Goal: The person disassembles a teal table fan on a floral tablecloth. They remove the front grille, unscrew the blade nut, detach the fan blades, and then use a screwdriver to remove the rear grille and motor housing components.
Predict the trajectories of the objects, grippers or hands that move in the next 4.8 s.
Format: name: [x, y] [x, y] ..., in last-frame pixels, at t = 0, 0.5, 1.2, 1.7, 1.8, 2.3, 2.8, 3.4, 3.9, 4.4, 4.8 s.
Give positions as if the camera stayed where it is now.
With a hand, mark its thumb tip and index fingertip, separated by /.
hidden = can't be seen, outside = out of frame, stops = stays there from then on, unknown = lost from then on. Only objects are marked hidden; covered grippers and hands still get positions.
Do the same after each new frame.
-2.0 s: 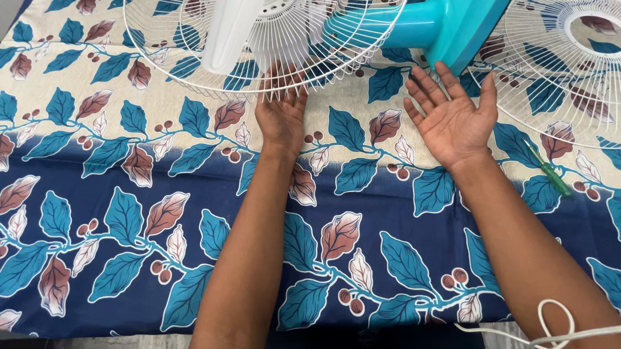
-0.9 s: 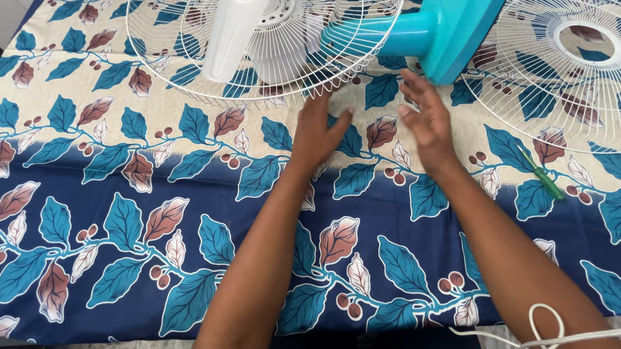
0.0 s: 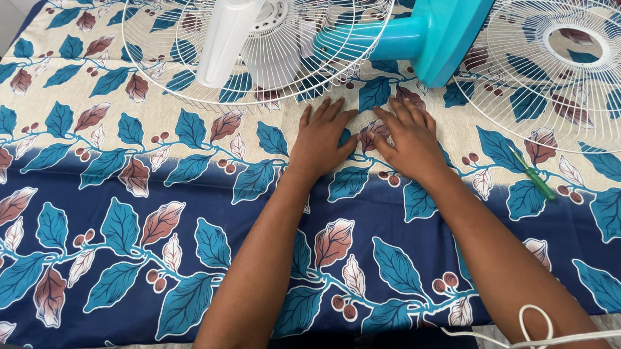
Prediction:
white wire front grille: [561, 60] [561, 60] [561, 60] [561, 60] [561, 60] [561, 60] [561, 60] [560, 53] [587, 42] outside outside
left hand: [355, 138]/[355, 110] [355, 137]/[355, 109] [355, 136]/[355, 109] [355, 137]/[355, 109] [355, 137]/[355, 109] [354, 136]/[353, 109] [351, 134]/[348, 110] [354, 132]/[350, 106] [500, 68]/[491, 75] outside outside
right hand: [373, 138]/[376, 110] [374, 137]/[376, 108] [374, 137]/[376, 107] [374, 137]/[376, 108] [374, 137]/[376, 109] [376, 138]/[377, 111] [487, 127]/[537, 63] [498, 117]/[536, 47] [523, 101]/[570, 17] outside outside

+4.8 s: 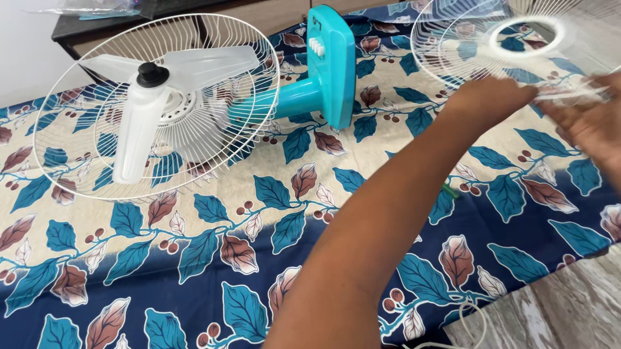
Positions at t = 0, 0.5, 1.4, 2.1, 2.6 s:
teal table fan: [248, 110] [248, 110] [242, 115] [233, 111] [181, 72]
white wire front grille: [524, 41] [498, 92] [455, 104] stops
green screwdriver: [449, 191] [449, 191] [385, 107] hidden hidden
translucent three-blade fan rotor: [153, 87] [153, 87] [149, 91] [141, 71] outside
black blade nut: [151, 75] [151, 75] [146, 77] [134, 58] outside
left hand: [511, 103]/[530, 94] [373, 148]/[368, 122] [133, 193]/[155, 159] [102, 164]/[77, 129] outside
right hand: [590, 79]/[559, 88] [535, 124]/[503, 130] [372, 109]/[387, 110] [332, 55]/[347, 60] [296, 148]/[304, 156]

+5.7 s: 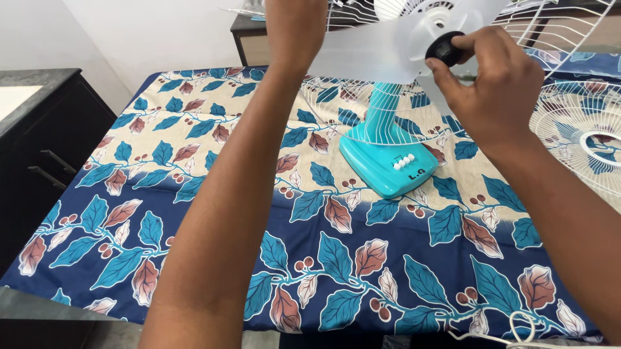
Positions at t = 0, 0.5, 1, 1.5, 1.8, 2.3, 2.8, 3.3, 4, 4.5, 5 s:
green screwdriver: hidden hidden [471, 68] [487, 71] [485, 80] [474, 81] [491, 61] [489, 68] [477, 81] [460, 98] [486, 65]
translucent three-blade fan rotor: [435, 41] [438, 45] [439, 44] [447, 42] [447, 45] [445, 43] [445, 45] [444, 44] [442, 42] [438, 41] [451, 41]
black blade nut: [445, 49] [449, 52] [454, 49] [461, 48] [463, 50] [460, 48] [462, 52] [463, 50] [462, 48] [456, 46] [465, 43]
left hand: outside outside/[316, 3] outside [358, 8]/outside [355, 10]/outside [350, 8]/outside [401, 54]/outside [406, 21]/outside [392, 23]/outside [379, 34]/outside [402, 113]/[396, 59]
right hand: [433, 64]/[458, 52] [436, 72]/[455, 55] [444, 62]/[472, 52] [451, 62]/[478, 53] [449, 63]/[475, 55] [445, 63]/[472, 49] [454, 59]/[483, 55] [453, 60]/[477, 52] [449, 68]/[475, 52] [466, 63]/[473, 51] [453, 60]/[488, 43]

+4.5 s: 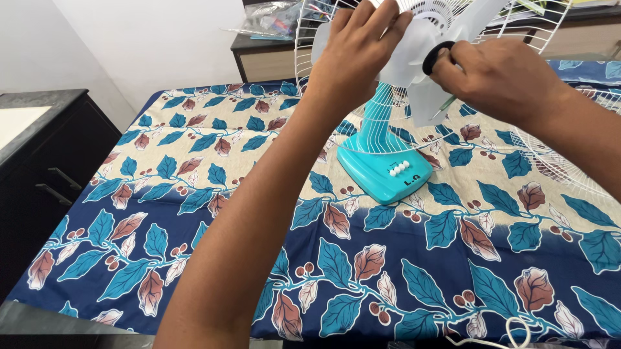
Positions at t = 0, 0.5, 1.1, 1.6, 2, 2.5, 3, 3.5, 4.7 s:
teal table fan: [380, 97] [380, 97] [380, 97] [380, 96] [375, 100] [375, 100] [388, 84] stops
green screwdriver: [445, 106] [467, 75] [447, 74] [441, 78] [441, 76] [444, 80] [445, 76] [441, 77] [434, 76]
translucent three-blade fan rotor: [421, 54] [434, 54] [430, 60] [429, 60] [426, 60] [422, 56] [425, 56] [425, 60] [420, 58]
left hand: [367, 49]/[406, 10] [392, 121]/[384, 71] [327, 40]/[297, 12] [304, 41]/[291, 0] [307, 43]/[291, 7] [305, 43]/[289, 8] [387, 159]/[338, 127] [409, 211]/[377, 171] [448, 245]/[453, 203]
right hand: [448, 73]/[454, 63] [437, 71]/[468, 55] [427, 70]/[455, 78] [424, 79]/[451, 76] [420, 73]/[448, 77] [421, 79]/[454, 79] [420, 76]/[456, 80] [419, 79]/[454, 80] [416, 79]/[448, 81]

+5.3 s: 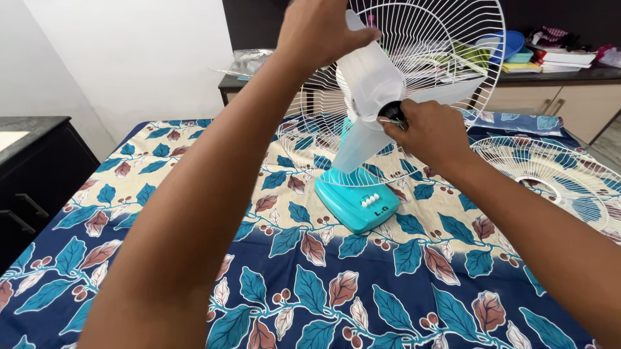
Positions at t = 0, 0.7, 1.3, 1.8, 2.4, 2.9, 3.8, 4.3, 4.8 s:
green screwdriver: [396, 123] [397, 124] [397, 124] [392, 133] [400, 119] [409, 112] [398, 143] [410, 132] [407, 131]
translucent three-blade fan rotor: [382, 105] [384, 104] [386, 101] [384, 102] [386, 108] [392, 111] [393, 113] [388, 113] [394, 122]
left hand: [374, 40]/[354, 2] [365, 55]/[351, 2] [362, 52]/[351, 3] [357, 52]/outside [388, 70]/[364, 36] [357, 145]/[382, 93] [355, 140]/[384, 97] [344, 144]/[373, 100] [378, 152]/[375, 100]
right hand: [383, 125]/[407, 124] [382, 125]/[407, 127] [386, 127]/[412, 127] [386, 128]/[416, 122] [385, 117]/[404, 143] [395, 104]/[393, 133] [408, 104]/[401, 133] [377, 134]/[405, 134] [391, 125]/[404, 142]

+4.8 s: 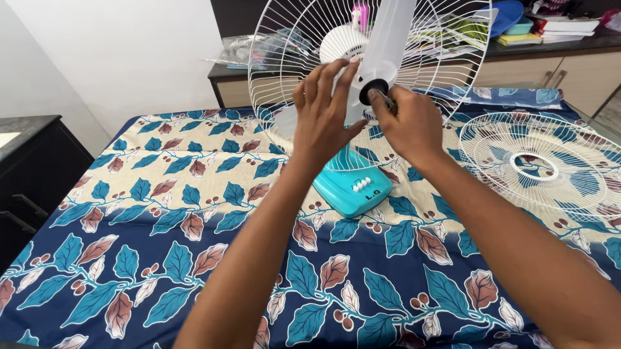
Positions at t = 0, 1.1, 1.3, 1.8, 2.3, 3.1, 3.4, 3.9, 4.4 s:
green screwdriver: [388, 101] [416, 115] [420, 114] [424, 121] [423, 123] [421, 126] [411, 131] [404, 134] [406, 137]
translucent three-blade fan rotor: [369, 89] [372, 59] stops
black blade nut: [374, 92] [373, 71] [375, 78] [382, 80] [381, 82] stops
left hand: [359, 124]/[350, 69] [383, 106]/[382, 73] [371, 99]/[368, 72] [373, 106]/[371, 71] [376, 107]/[376, 72] [376, 106]/[372, 79] [386, 108]/[380, 71] [385, 106]/[376, 75] [381, 109]/[371, 79]
right hand: [371, 96]/[386, 113] [404, 99]/[390, 80] [407, 101]/[397, 77] [409, 106]/[396, 86] [408, 106]/[393, 90] [406, 108]/[399, 89] [400, 112]/[392, 90] [393, 117]/[392, 87] [396, 121]/[394, 88]

